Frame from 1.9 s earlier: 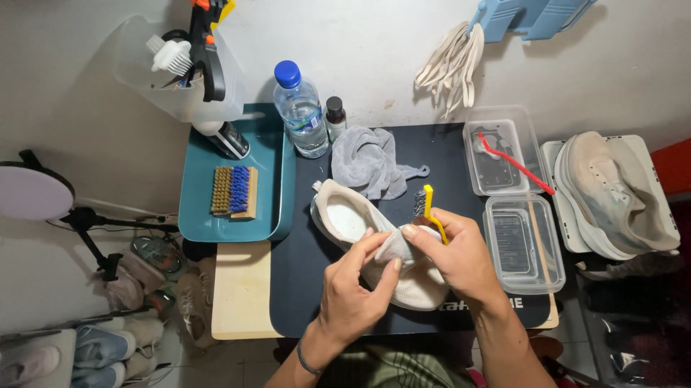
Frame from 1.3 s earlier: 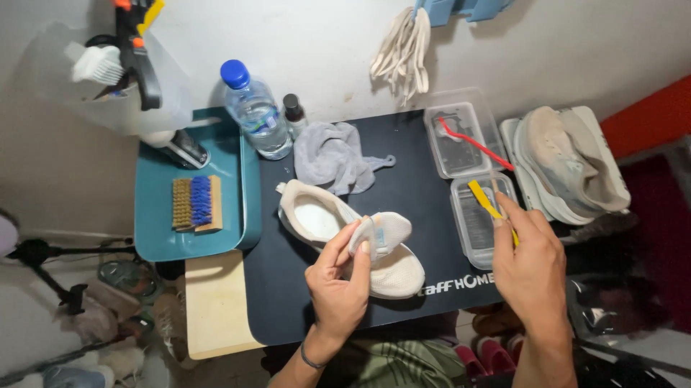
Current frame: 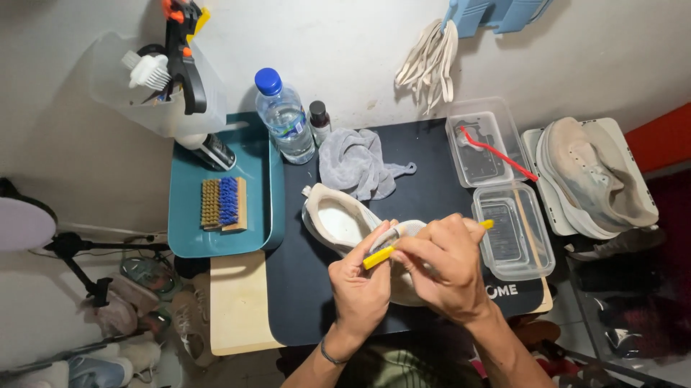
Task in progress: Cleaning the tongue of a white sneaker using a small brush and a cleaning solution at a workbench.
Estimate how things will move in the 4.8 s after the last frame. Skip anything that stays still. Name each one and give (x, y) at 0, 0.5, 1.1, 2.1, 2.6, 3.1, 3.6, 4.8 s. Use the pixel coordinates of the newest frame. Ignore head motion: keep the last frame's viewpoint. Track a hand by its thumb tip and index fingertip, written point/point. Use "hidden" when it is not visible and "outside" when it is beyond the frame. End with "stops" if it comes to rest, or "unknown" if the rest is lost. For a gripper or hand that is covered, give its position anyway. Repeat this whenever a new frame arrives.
small yellow brush: (428, 242) (445, 224) (450, 207) (448, 214) (438, 222) (445, 215) (427, 222) (430, 229)
left hand: (390, 253)/(389, 223) (390, 246)/(387, 223) (385, 245)/(386, 221) (380, 245)/(386, 222) (395, 249)/(389, 223) (379, 249)/(385, 224) (366, 243)/(379, 217) (357, 246)/(371, 217)
right hand: (395, 251)/(396, 249) (415, 228)/(418, 231) (421, 215)/(421, 220) (425, 219)/(422, 224) (414, 243)/(408, 235) (427, 226)/(418, 228) (398, 226)/(399, 231) (398, 233)/(401, 237)

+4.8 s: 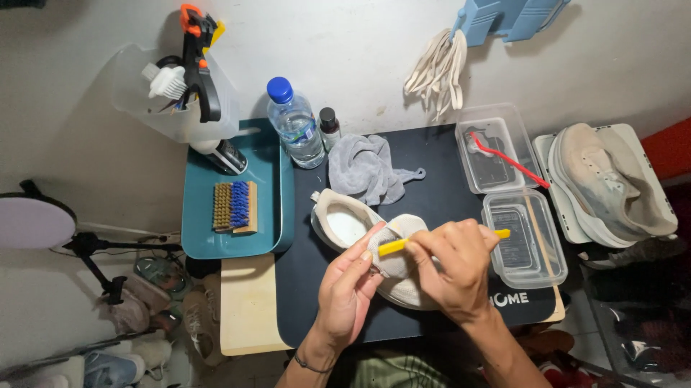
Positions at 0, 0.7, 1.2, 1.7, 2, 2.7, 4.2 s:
small yellow brush: (443, 239) (434, 246) (439, 229) (445, 223) (431, 233) (434, 228) (435, 237)
right hand: (410, 242)/(413, 246) (402, 254)/(404, 256) (423, 258)/(410, 242) (430, 248)/(416, 234) (413, 252)/(406, 247) (413, 245)/(408, 242) (420, 254)/(406, 251)

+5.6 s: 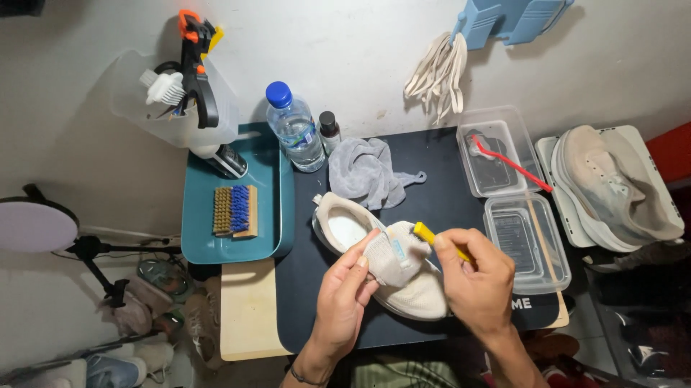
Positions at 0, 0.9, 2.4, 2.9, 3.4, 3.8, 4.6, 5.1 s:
small yellow brush: (458, 252) (449, 238) (439, 234) (445, 235) (433, 247) (440, 236) (440, 224) (441, 229)
left hand: (366, 256)/(377, 231) (372, 248)/(388, 230) (370, 247)/(386, 230) (374, 243)/(389, 227) (375, 242)/(394, 228) (375, 240)/(390, 224) (374, 248)/(387, 227) (374, 246)/(387, 225)
right hand: (442, 239)/(440, 246) (416, 252)/(417, 248) (430, 269)/(413, 252) (431, 260)/(415, 246) (414, 271)/(403, 263) (423, 261)/(411, 250) (417, 239)/(412, 236) (420, 244)/(413, 241)

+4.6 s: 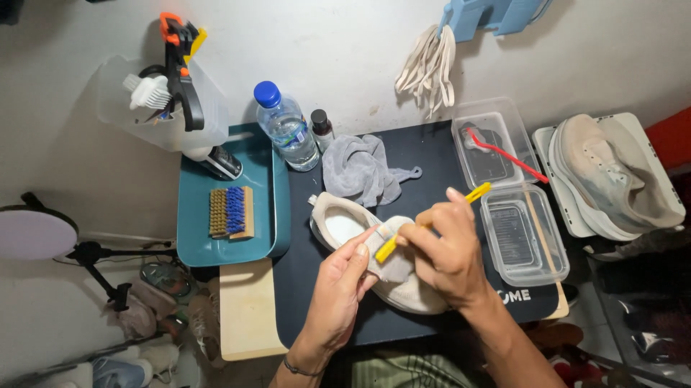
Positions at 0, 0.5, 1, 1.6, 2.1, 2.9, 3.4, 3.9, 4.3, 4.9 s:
white sneaker: (378, 253) (378, 252) (377, 252) (379, 249) (379, 254) (379, 255) (381, 256) (386, 256) (386, 256) (387, 264)
small yellow brush: (432, 220) (433, 224) (419, 239) (431, 215) (425, 224) (431, 226) (432, 230) (539, 183) (484, 168) (496, 174)
left hand: (366, 246)/(381, 224) (366, 244)/(380, 223) (367, 246)/(383, 226) (370, 246)/(387, 225) (370, 253)/(390, 228) (373, 257)/(390, 227) (375, 260)/(390, 231) (369, 255)/(384, 228) (368, 258)/(373, 222) (320, 239)/(328, 197)
right hand: (409, 236)/(404, 233) (413, 240)/(405, 238) (381, 274)/(387, 257) (412, 243)/(402, 230) (417, 255)/(398, 244) (406, 237)/(402, 239) (407, 237)/(406, 242) (516, 167)/(524, 162) (496, 173)/(488, 166) (385, 151)/(388, 155)

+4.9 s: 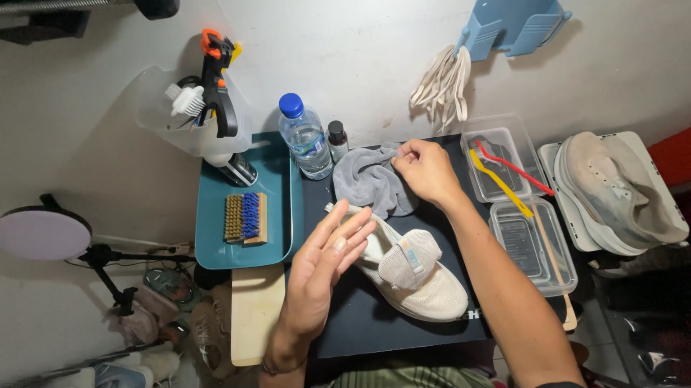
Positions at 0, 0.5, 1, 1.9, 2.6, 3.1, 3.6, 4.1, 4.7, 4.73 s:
gray cleaning cloth: (373, 180) (433, 193) (439, 191) (405, 256) (403, 246) (417, 249) (415, 260) (415, 262) stops
left hand: (340, 241)/(346, 202) (396, 195)/(430, 154) (426, 216)/(398, 192) (388, 290)/(371, 295) (386, 273)/(396, 258) (399, 265)/(401, 246) (396, 259)/(392, 255) (400, 269)/(395, 254) (387, 275)/(395, 253) (388, 273)/(394, 254)
right hand: (396, 161)/(399, 165) (434, 197)/(436, 193) (446, 179)/(445, 144) (460, 272)/(404, 256) (408, 265)/(408, 257) (414, 266)/(408, 252) (415, 266)/(404, 251) (415, 259)/(402, 247) (403, 289)/(404, 254) (403, 284)/(406, 256)

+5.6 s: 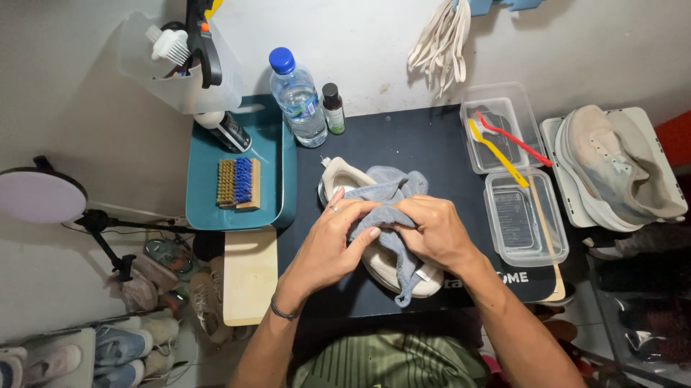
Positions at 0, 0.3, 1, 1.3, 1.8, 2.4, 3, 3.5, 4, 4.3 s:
white sneaker: (380, 231) (380, 232) (380, 227) (379, 226) (383, 223) (385, 223) (388, 220) (385, 223) (386, 222) (382, 211)
gray cleaning cloth: (389, 214) (396, 214) (395, 203) (401, 211) (398, 205) (398, 202) (438, 172) (437, 183) (421, 169) (411, 155)
left hand: (380, 230)/(384, 207) (374, 218)/(385, 205) (374, 197)/(382, 187) (388, 173)/(393, 166) (383, 210)/(380, 207) (402, 229)/(390, 219) (396, 220)/(388, 221) (367, 243)/(356, 251) (400, 220)/(386, 226) (384, 197)/(376, 210)
right hand: (389, 220)/(395, 223) (401, 222)/(395, 221) (395, 196)/(414, 220) (393, 205)/(401, 209) (396, 197)/(407, 206) (412, 178)/(423, 210) (474, 128)/(463, 154) (463, 151)/(479, 185) (420, 136)/(430, 146) (424, 154)/(419, 137)

